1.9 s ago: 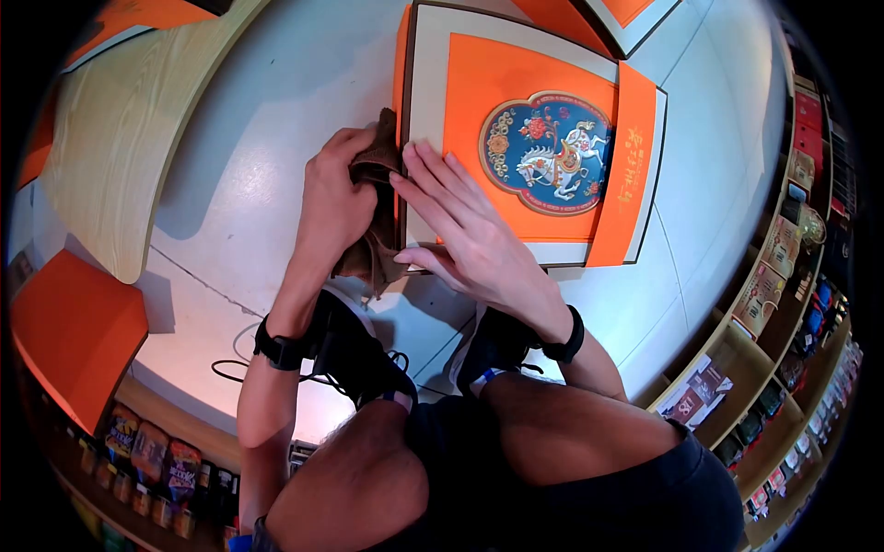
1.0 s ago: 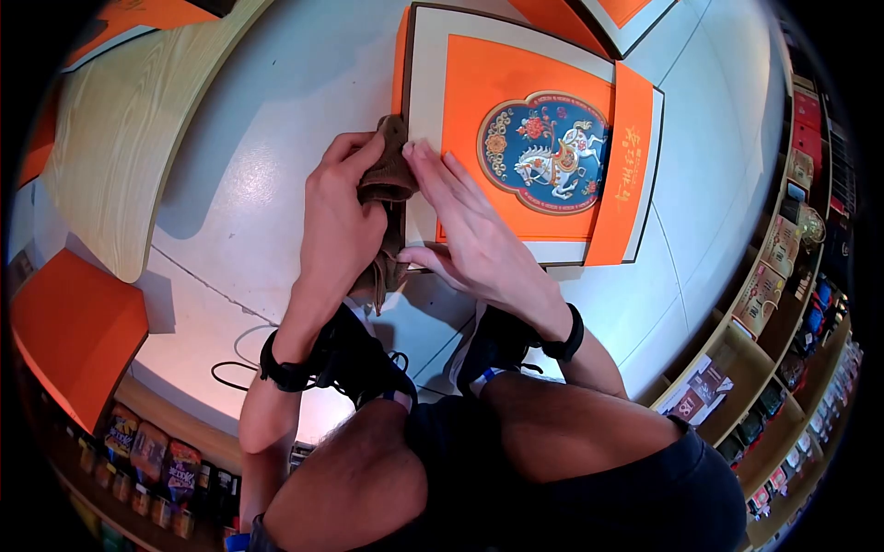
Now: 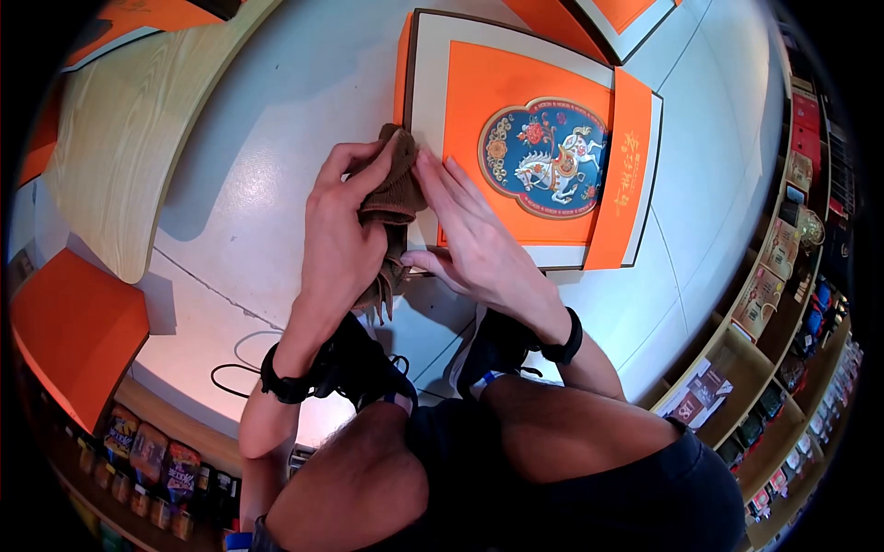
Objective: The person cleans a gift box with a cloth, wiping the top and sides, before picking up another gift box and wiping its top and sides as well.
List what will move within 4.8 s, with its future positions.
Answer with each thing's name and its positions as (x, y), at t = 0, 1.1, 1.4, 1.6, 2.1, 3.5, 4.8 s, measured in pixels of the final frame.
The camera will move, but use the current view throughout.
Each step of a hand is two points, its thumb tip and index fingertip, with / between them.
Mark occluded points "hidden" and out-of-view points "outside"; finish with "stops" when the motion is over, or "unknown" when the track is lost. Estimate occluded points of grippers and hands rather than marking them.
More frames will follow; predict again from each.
brown cloth: (392, 197) (365, 167) (375, 169) (377, 170) (377, 169) (387, 165) (344, 214)
left hand: (367, 210)/(398, 137) (363, 143)/(367, 109) (365, 148)/(380, 105) (362, 146)/(382, 104) (359, 147)/(384, 106) (363, 165)/(392, 100) (318, 214)/(345, 170)
right hand: (405, 260)/(426, 156) (408, 244)/(415, 156) (405, 231)/(411, 149) stops

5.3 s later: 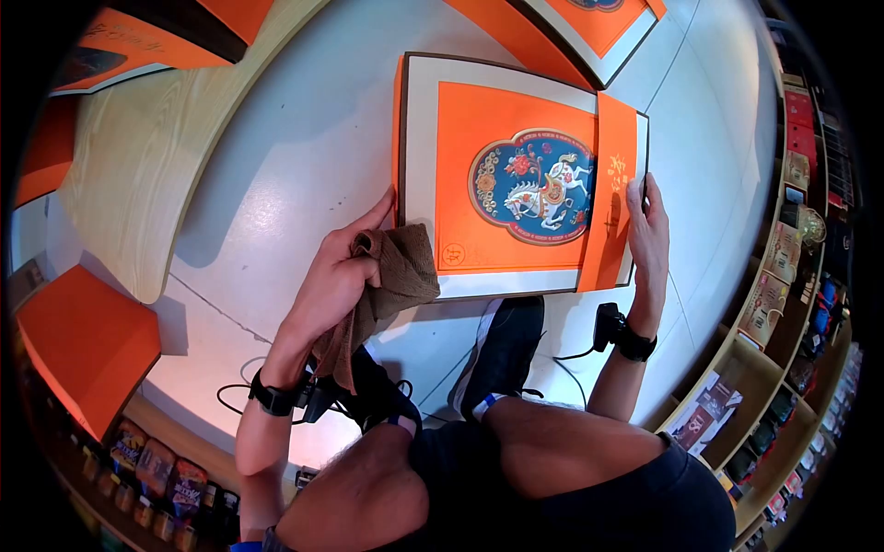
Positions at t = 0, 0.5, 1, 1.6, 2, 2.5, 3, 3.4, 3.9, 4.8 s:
brown cloth: (391, 276) (389, 295) (379, 295) (362, 209) (374, 211) (374, 215) (374, 212) (374, 214) (373, 209) (375, 203)
left hand: (367, 269)/(389, 187) (363, 287)/(389, 205) (366, 296)/(380, 237) (359, 167)/(346, 159) (369, 174)/(365, 158) (365, 184)/(371, 158) (358, 195)/(365, 165) (359, 199)/(368, 165) (357, 201)/(368, 163) (364, 207)/(383, 159)
right hand: (626, 176)/(642, 175) (630, 171)/(646, 170) (629, 168)/(654, 164) (403, 267)/(399, 194) (399, 273)/(396, 195) unknown

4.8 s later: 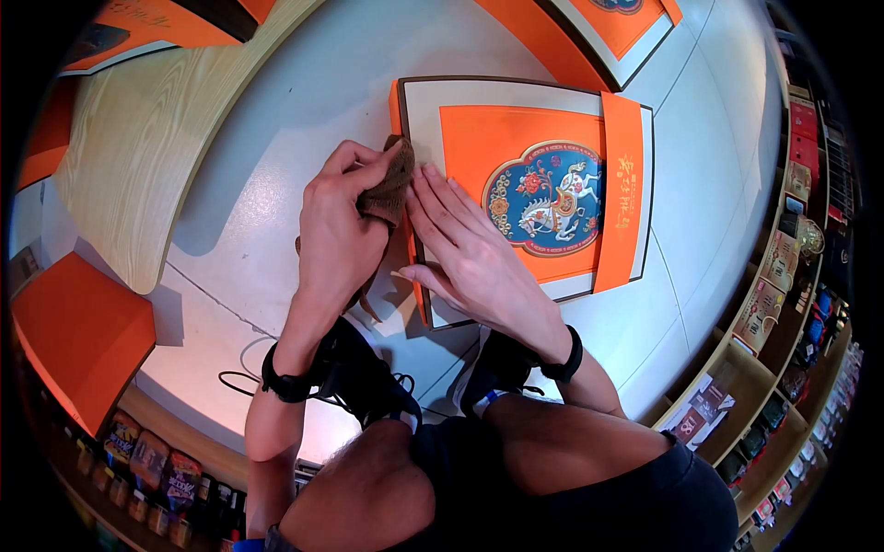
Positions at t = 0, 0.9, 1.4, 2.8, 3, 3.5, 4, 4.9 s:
brown cloth: (388, 193) (351, 189) (381, 183) (380, 183) (380, 180) (380, 176) (381, 163) (361, 169)
left hand: (376, 197)/(399, 148) (344, 164)/(342, 129) (366, 155)/(369, 125) (366, 166)/(381, 122) (366, 166)/(382, 122) (366, 167)/(380, 121) (369, 166)/(385, 108) (356, 174)/(381, 109)

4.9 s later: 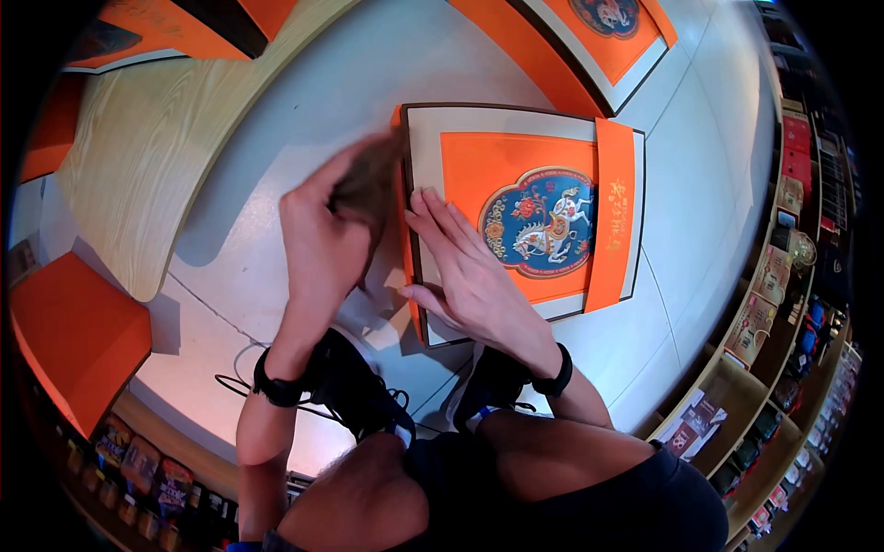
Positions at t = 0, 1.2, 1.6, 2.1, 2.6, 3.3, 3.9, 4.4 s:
brown cloth: (366, 190) (381, 181) (378, 175) (373, 168) (375, 152) (372, 171) (335, 203) (361, 204)
left hand: (360, 195)/(387, 133) (365, 147)/(380, 107) (366, 142)/(381, 105) (365, 139)/(381, 99) (366, 149)/(386, 96) (365, 177)/(386, 116) (335, 194)/(357, 168) (395, 122)/(379, 93)

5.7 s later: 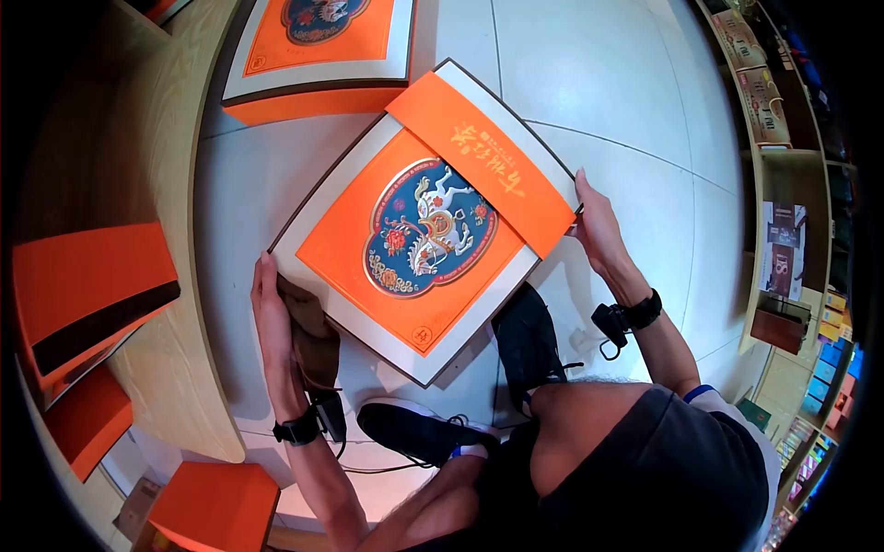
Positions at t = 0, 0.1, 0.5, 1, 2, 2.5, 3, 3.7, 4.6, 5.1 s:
brown cloth: (312, 335) (313, 334) (311, 335) (315, 342) (327, 367) (376, 391) (400, 404) (344, 409) (347, 357) (354, 362)
left hand: (263, 248)/(281, 245) (263, 249)/(280, 247) (268, 243)/(281, 241) (270, 250)/(285, 247) (266, 288)/(281, 282) (305, 327)/(323, 326) (338, 343)/(352, 339) (329, 383)/(302, 370) (329, 321)/(320, 312) (341, 330)/(331, 313)
right hand: (580, 166)/(550, 178) (580, 166)/(551, 178) (575, 169)/(553, 180) (568, 171)/(553, 176) (550, 135)/(539, 150) (505, 89)/(504, 109) (488, 81)/(506, 107) (527, 74)/(532, 62) (433, 363)/(369, 339) unknown

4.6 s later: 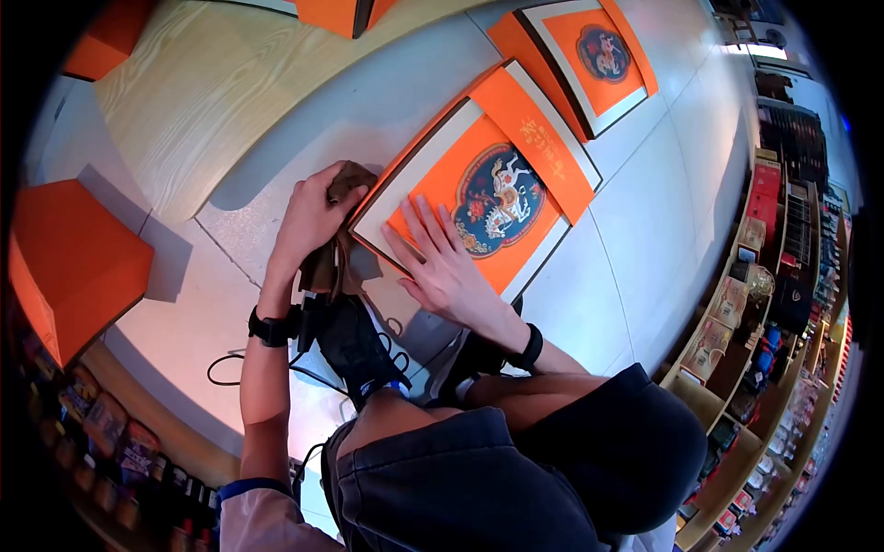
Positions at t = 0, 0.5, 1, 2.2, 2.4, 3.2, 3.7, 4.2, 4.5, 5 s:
brown cloth: (337, 221) (337, 230) (341, 218) (339, 217) (338, 219) (337, 222) (334, 233) (388, 144) (405, 137) (410, 121)
left hand: (358, 181)/(354, 169) (358, 197)/(359, 178) (348, 189)/(350, 168) (355, 199)/(357, 179) (349, 205)/(357, 182) (346, 214)/(356, 192) (335, 226)/(350, 205) (393, 135)/(417, 111) (418, 138)/(437, 112) (419, 121)/(434, 92)

